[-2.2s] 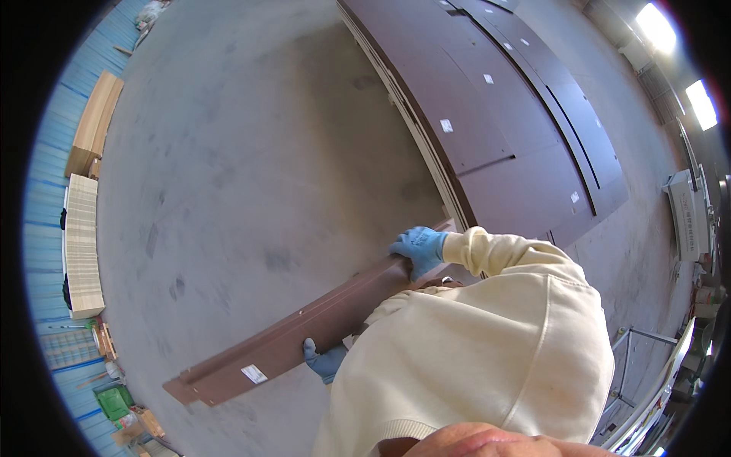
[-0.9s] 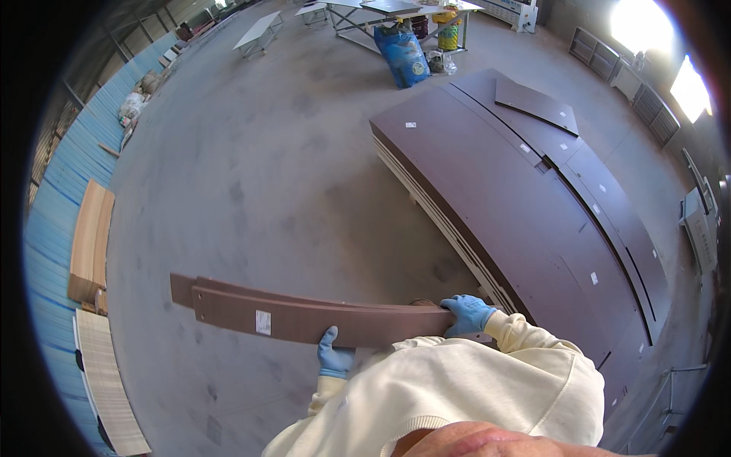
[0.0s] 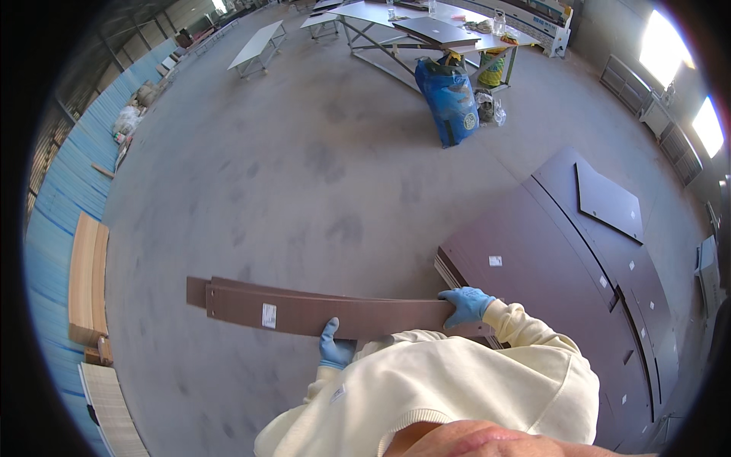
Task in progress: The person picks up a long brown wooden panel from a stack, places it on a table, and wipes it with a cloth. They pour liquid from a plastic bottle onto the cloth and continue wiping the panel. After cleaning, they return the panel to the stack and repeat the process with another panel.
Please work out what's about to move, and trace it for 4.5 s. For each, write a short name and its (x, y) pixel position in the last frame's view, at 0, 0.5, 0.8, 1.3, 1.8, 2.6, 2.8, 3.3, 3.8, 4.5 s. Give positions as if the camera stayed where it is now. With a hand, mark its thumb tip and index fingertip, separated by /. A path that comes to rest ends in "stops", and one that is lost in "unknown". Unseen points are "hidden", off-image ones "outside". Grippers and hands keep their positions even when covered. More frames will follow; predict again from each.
bunch of long wide brown panels: (348, 318) (348, 152) (356, 105) (371, 54) (375, 32) (355, 12) (353, 9) (349, 5) (361, 4) (378, 2)
left hand: (336, 320)/(344, 310) (338, 151)/(345, 154) (348, 107)/(356, 113) (368, 56)/(372, 60) (371, 32)/(375, 36) (349, 12)/(351, 15) (347, 8)/(350, 11) (343, 6)/(345, 9) (355, 1)/(357, 4) (376, 2)/(377, 4)
right hand: (447, 325)/(441, 296) (420, 174)/(422, 164) (418, 117)/(420, 113) (409, 69)/(416, 70) (409, 40)/(413, 41) (374, 12)/(379, 14) (370, 9)/(375, 11) (359, 4)/(364, 0) (368, 6)/(372, 2) (386, 7)/(391, 3)

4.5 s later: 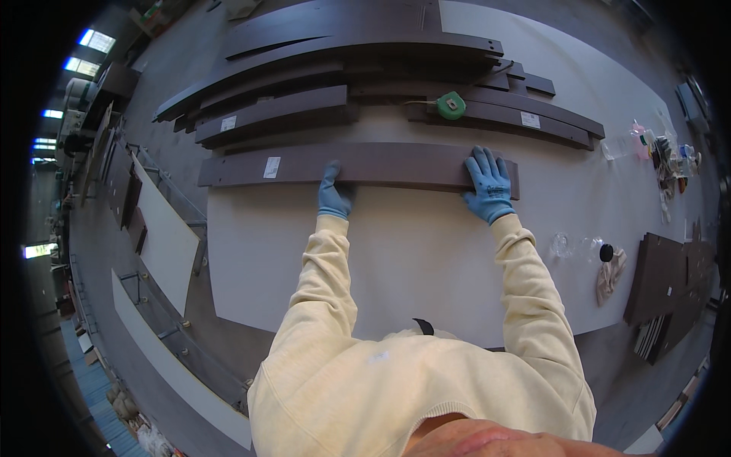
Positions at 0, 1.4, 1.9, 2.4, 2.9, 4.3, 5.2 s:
bunch of long wide brown panels: (360, 163) (348, 140) stops
left hand: (336, 165)/(338, 161) (346, 184)/(357, 209) (348, 268)/(357, 277) (345, 262)/(355, 272) (344, 259)/(353, 267) (350, 269)/(360, 281) (212, 128)/(203, 141)
right hand: (467, 193)/(469, 161) (455, 251)/(468, 234) (454, 238)/(466, 223) unknown

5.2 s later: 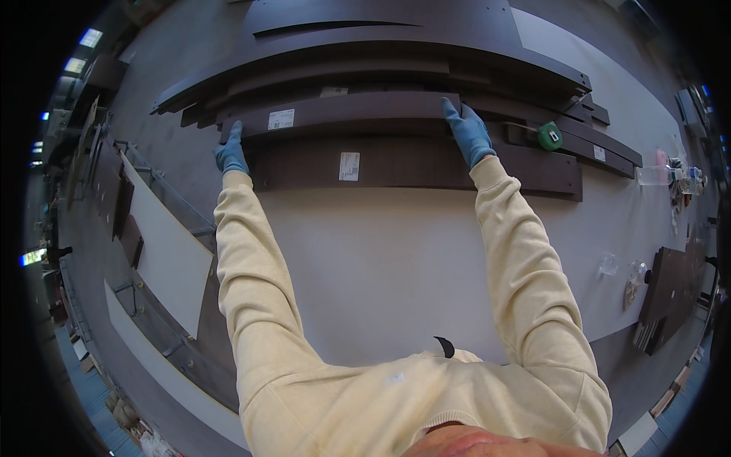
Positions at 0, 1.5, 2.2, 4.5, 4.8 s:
bunch of long narrow brown strips: (365, 75) (357, 74) (381, 69) (481, 291) (488, 295)
short narrow brown strip: (343, 69) (337, 68) (353, 63) (505, 310) (508, 308)
left hand: (238, 123)/(223, 139) (260, 88)/(228, 90) (274, 84)/(276, 85) (483, 303)/(481, 312) (467, 324)/(469, 301)
right hand: (440, 103)/(458, 106) (494, 79)/(516, 84) (506, 94)/(515, 74) (568, 308)/(577, 294) (621, 284)/(637, 280)

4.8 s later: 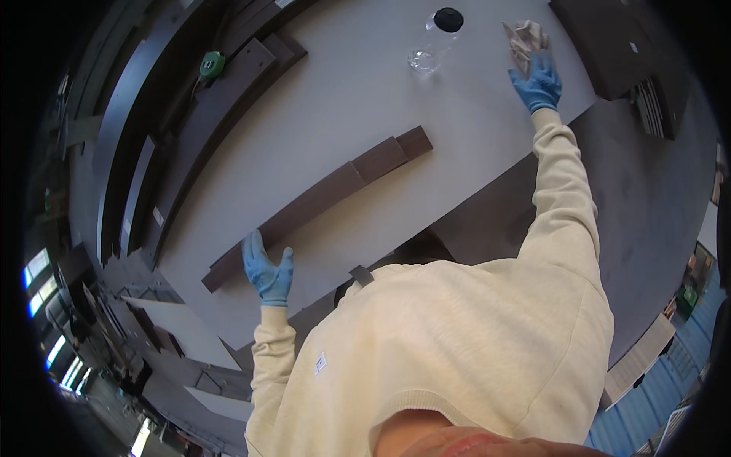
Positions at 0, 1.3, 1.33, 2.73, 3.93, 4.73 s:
bunch of long narrow brown strips: (311, 206) (299, 192) stops
short narrow brown strip: (295, 215) (346, 241) (346, 241) (371, 215) (361, 260) (354, 255)
beige cloth: (527, 46) (401, 195) (389, 204) (292, 256) (364, 279) (336, 287)
left hand: (285, 250)/(259, 234) (304, 286)/(277, 265) (303, 286)/(277, 265) (393, 211)/(393, 195) (321, 273)/(336, 268) (314, 256)/(337, 260)
right hand: (513, 66)/(533, 47) (389, 209)/(393, 190) (380, 214)/(382, 195) (324, 258)/(319, 243) (345, 276)/(337, 265) (337, 302)/(327, 288)

